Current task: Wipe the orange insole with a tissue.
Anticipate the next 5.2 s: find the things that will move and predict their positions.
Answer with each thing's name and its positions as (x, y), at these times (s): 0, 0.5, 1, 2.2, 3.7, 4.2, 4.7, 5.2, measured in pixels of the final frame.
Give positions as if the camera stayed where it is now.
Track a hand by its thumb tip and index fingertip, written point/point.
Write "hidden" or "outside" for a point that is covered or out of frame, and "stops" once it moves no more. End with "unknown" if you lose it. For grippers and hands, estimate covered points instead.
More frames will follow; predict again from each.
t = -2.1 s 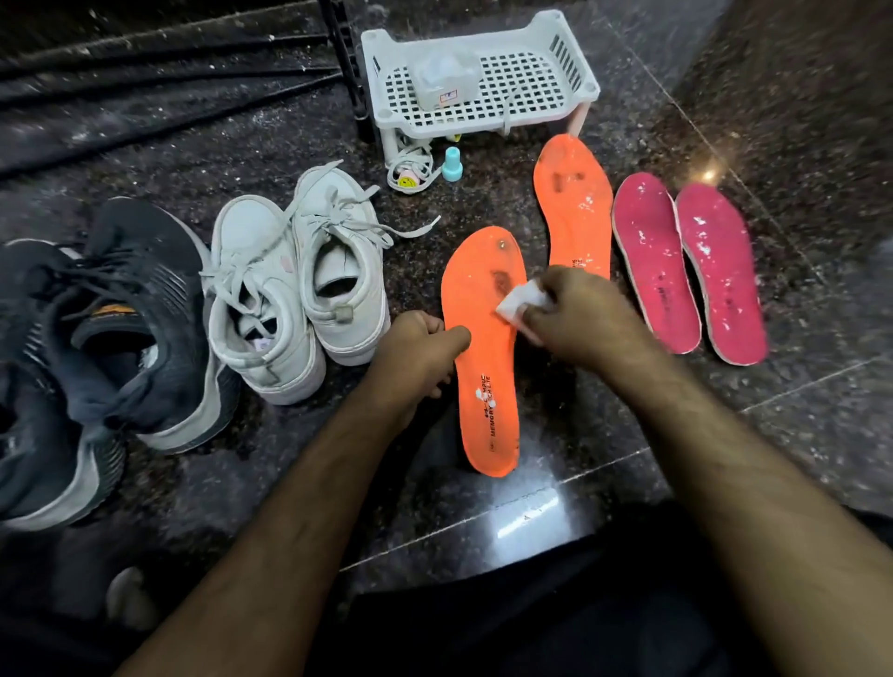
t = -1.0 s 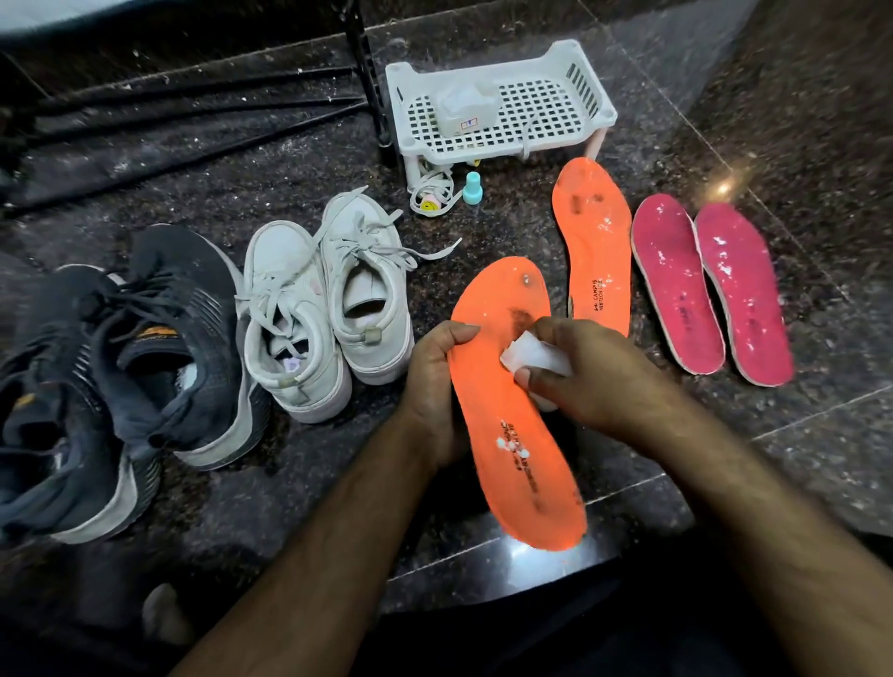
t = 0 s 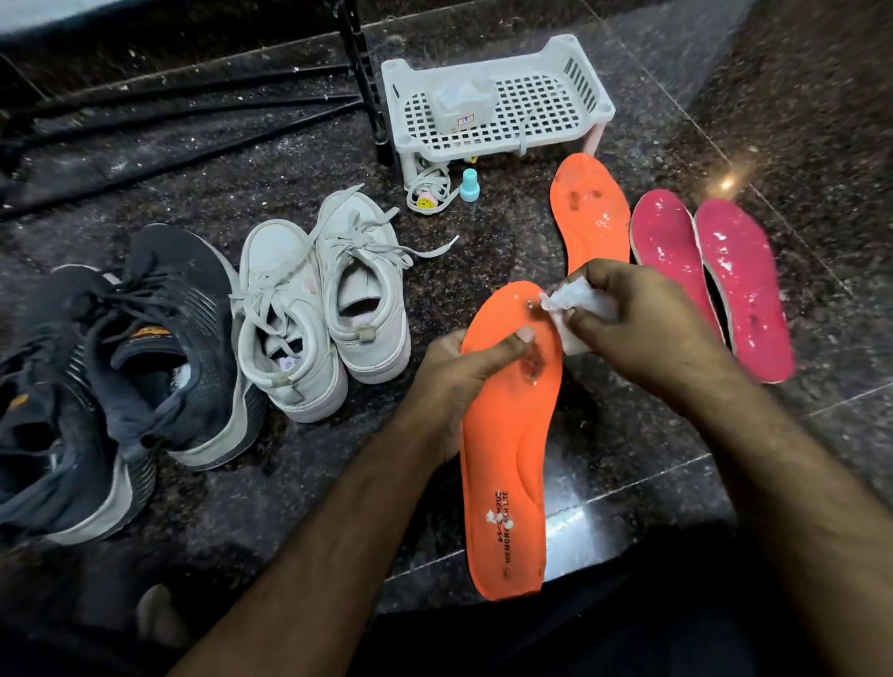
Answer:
orange insole: (507, 433) (508, 443) (506, 437) (475, 458) (453, 420) (469, 446) (465, 457) (438, 437)
white tissue: (575, 307) (526, 306) (560, 288) (536, 353) (533, 330) (542, 321) (485, 365) (521, 346)
left hand: (533, 345)/(522, 345) (548, 370)/(528, 355) (541, 365)/(525, 349) (519, 383)/(454, 353) (561, 451)/(525, 399) (582, 494)/(538, 428) (562, 471)/(551, 448) (558, 453)/(539, 445)
right hand: (567, 313)/(577, 311) (513, 319)/(523, 304) (549, 287)/(564, 290) (527, 346)/(525, 338) (518, 326)/(529, 318) (538, 321)/(539, 313) (489, 367)/(482, 361) (522, 348)/(508, 336)

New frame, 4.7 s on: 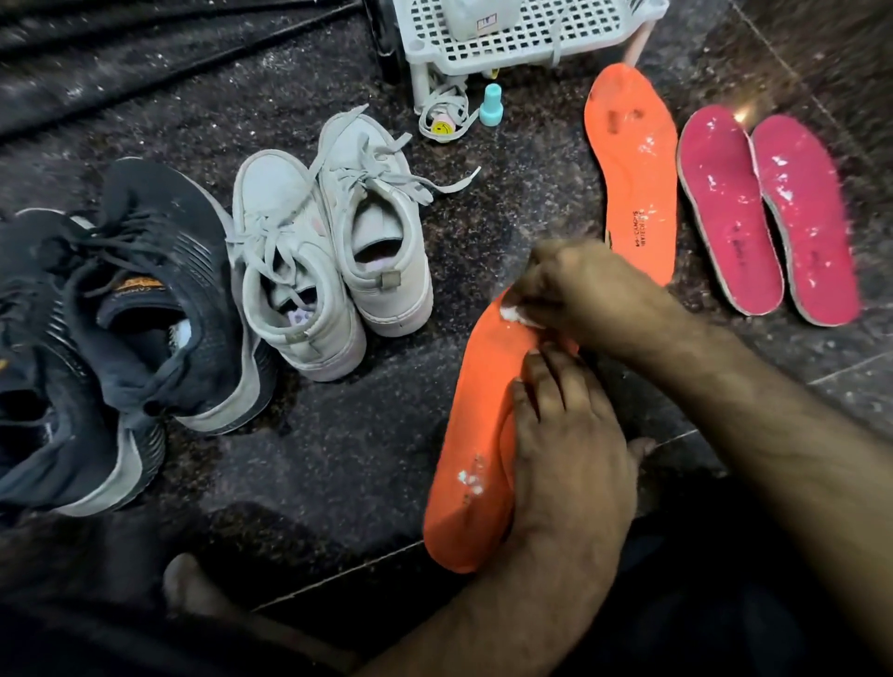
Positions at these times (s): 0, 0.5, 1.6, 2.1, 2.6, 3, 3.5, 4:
orange insole: (491, 412) (465, 393) (465, 384) (450, 385) (460, 381) stops
white tissue: (518, 314) (559, 291) (579, 292) (487, 311) (558, 315) (575, 306) (596, 279) (588, 303)
left hand: (596, 425)/(583, 401) (598, 407)/(576, 399) (569, 394)/(568, 395) (525, 373)/(529, 349) (597, 427)/(574, 406) (599, 422)/(554, 378) (609, 426)/(548, 356) (584, 380)/(562, 346)
right hand: (522, 317)/(514, 310) (560, 294)/(544, 281) (571, 299)/(567, 287) (497, 319)/(477, 310) (560, 316)/(544, 307) (572, 292)/(574, 283) (587, 270)/(589, 262) (578, 288)/(588, 282)

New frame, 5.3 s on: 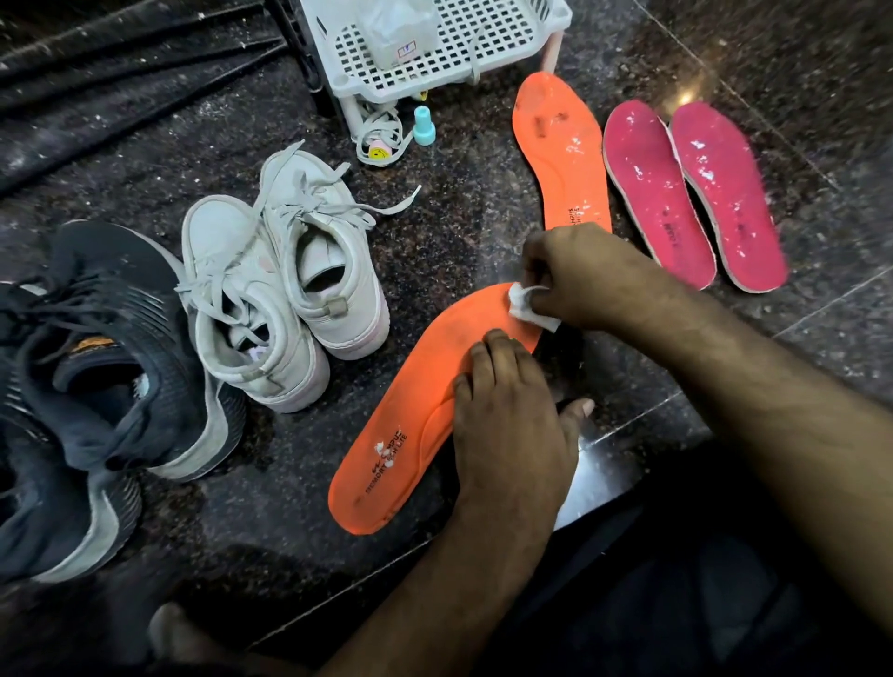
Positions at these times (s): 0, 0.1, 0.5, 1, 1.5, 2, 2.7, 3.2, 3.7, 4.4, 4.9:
orange insole: (426, 394) (424, 393) (428, 393) (507, 336) (514, 372) (520, 375) (523, 365) (520, 360) (531, 365) (529, 340) (544, 361)
white tissue: (529, 304) (531, 334) (546, 267) (528, 301) (522, 252) (471, 320) (494, 260) (471, 300) (480, 338) (506, 297) (519, 334)
left hand: (573, 405)/(505, 365) (570, 403)/(506, 361) (574, 398)/(503, 358) (497, 352)/(495, 349) (434, 339)/(453, 299) (461, 337)/(453, 303) (466, 335)/(458, 293) (465, 334)/(436, 262) (460, 334)/(441, 247) (495, 360)/(445, 299) (492, 362)/(482, 284)
right hand: (519, 296)/(526, 289) (524, 322)/(520, 315) (539, 255)/(544, 250) (524, 296)/(529, 289) (518, 250)/(528, 248) (479, 313)/(473, 304) (500, 269)/(495, 261) (479, 301)/(474, 294) (493, 336)/(495, 329) (504, 303)/(508, 295) (518, 338)/(524, 326)

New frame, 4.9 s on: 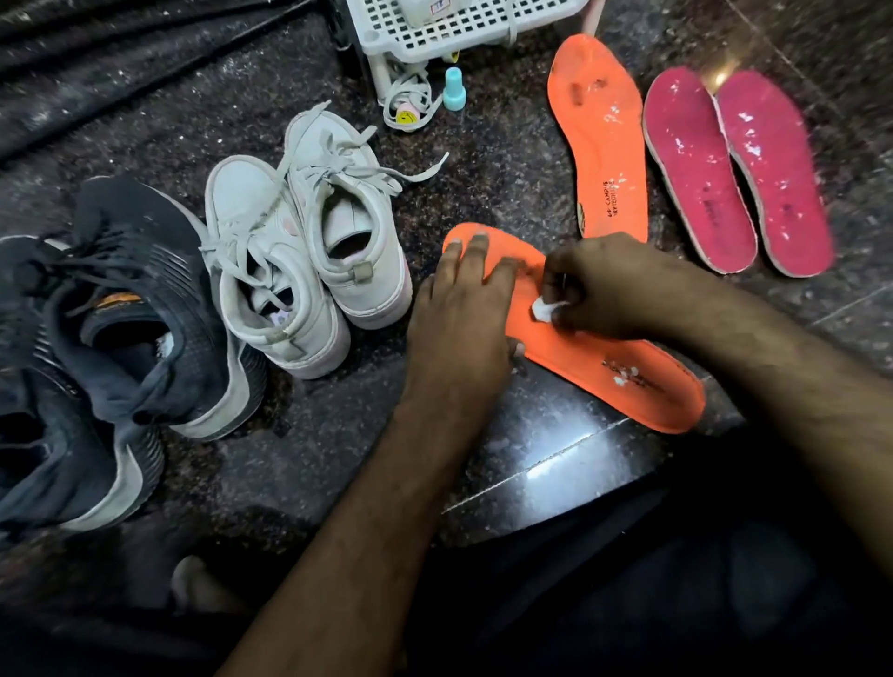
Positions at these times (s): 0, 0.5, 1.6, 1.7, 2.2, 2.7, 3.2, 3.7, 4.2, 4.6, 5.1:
orange insole: (569, 339) (523, 292) (517, 287) (503, 271) (494, 252) (493, 252) (471, 238) (471, 236) (472, 237) (471, 237) (483, 239)
white tissue: (546, 310) (520, 287) (527, 291) (513, 278) (549, 249) (524, 284) (509, 260) (533, 266) (497, 286) (532, 295) (524, 262)
left hand: (515, 338)/(509, 257) (498, 299)/(484, 258) (502, 311)/(496, 257) (514, 309)/(501, 258) (529, 329)/(489, 250) (520, 332)/(487, 257) (523, 326)/(487, 264) (518, 333)/(476, 261) (517, 332)/(481, 262) (517, 331)/(475, 261) (486, 283)/(463, 255)
right hand: (544, 314)/(551, 302) (522, 286)/(528, 277) (537, 295)/(523, 285) (524, 276)/(512, 269) (545, 246)/(542, 237) (536, 279)/(522, 275) (527, 248)/(502, 246) (536, 259)/(527, 255) (501, 278)/(489, 274) (530, 279)/(515, 281) (524, 264)/(511, 249)

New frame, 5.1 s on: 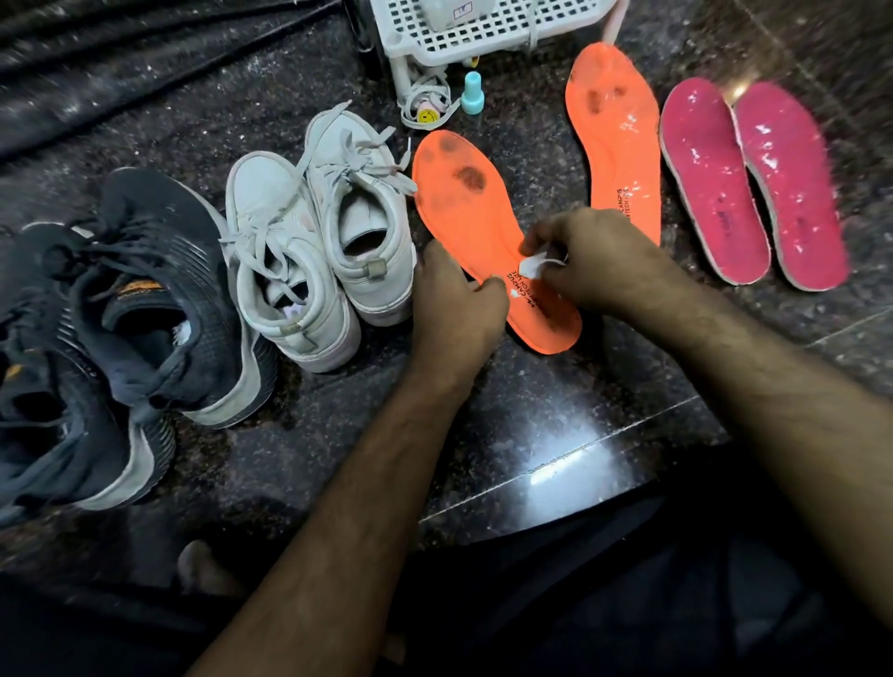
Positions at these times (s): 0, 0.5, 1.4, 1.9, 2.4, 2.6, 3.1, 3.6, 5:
orange insole: (495, 241) (522, 252) (520, 242) (516, 235) (537, 240) (516, 235) (519, 233) (534, 229) (521, 235)
white tissue: (536, 265) (569, 242) (529, 209) (527, 206) (533, 187) (521, 261) (530, 258) (575, 224) (573, 236)
left hand: (497, 285)/(475, 256) (528, 285)/(497, 223) (498, 205)/(507, 166) (494, 205)/(496, 148) (507, 248)/(533, 191) (491, 249)/(505, 193) (506, 266)/(498, 191) (516, 264)/(538, 209) (501, 266)/(513, 200)
right hand: (535, 267)/(523, 253) (561, 244)/(558, 240) (545, 213)/(526, 192) (552, 204)/(532, 184) (556, 192)/(540, 173) (541, 253)/(512, 248) (548, 262)/(523, 254) (576, 221)/(566, 218) (595, 231)/(561, 229)

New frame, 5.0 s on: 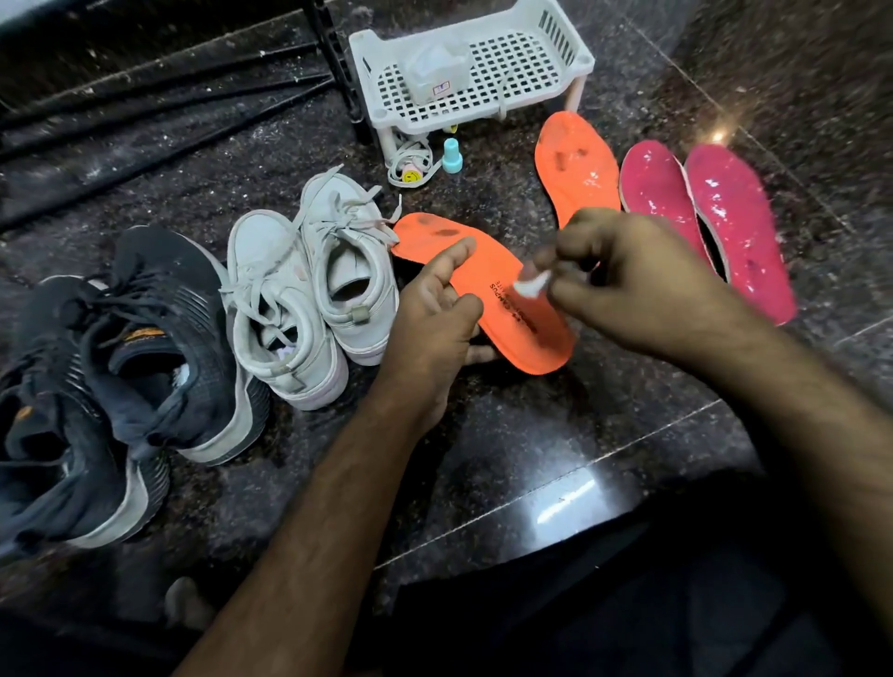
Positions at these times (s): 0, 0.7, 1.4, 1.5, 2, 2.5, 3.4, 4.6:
orange insole: (491, 282) (479, 279) (490, 271) (481, 267) (471, 267) (481, 271) (474, 277) (477, 283)
white tissue: (532, 285) (490, 320) (525, 321) (532, 290) (494, 297) (504, 349) (472, 309) (483, 354)
left hand: (474, 309)/(483, 251) (472, 314)/(471, 250) (487, 280)/(484, 244) (477, 282)/(473, 242) (476, 283)/(472, 240) (470, 283)/(477, 246) (433, 250)/(481, 247) (460, 279)/(480, 246)
right hand: (550, 280)/(521, 278) (507, 324)/(478, 320) (536, 324)/(509, 319) (544, 292)/(523, 288) (517, 303)/(488, 291) (521, 350)/(492, 352) (495, 314)/(465, 304) (502, 356)/(473, 350)

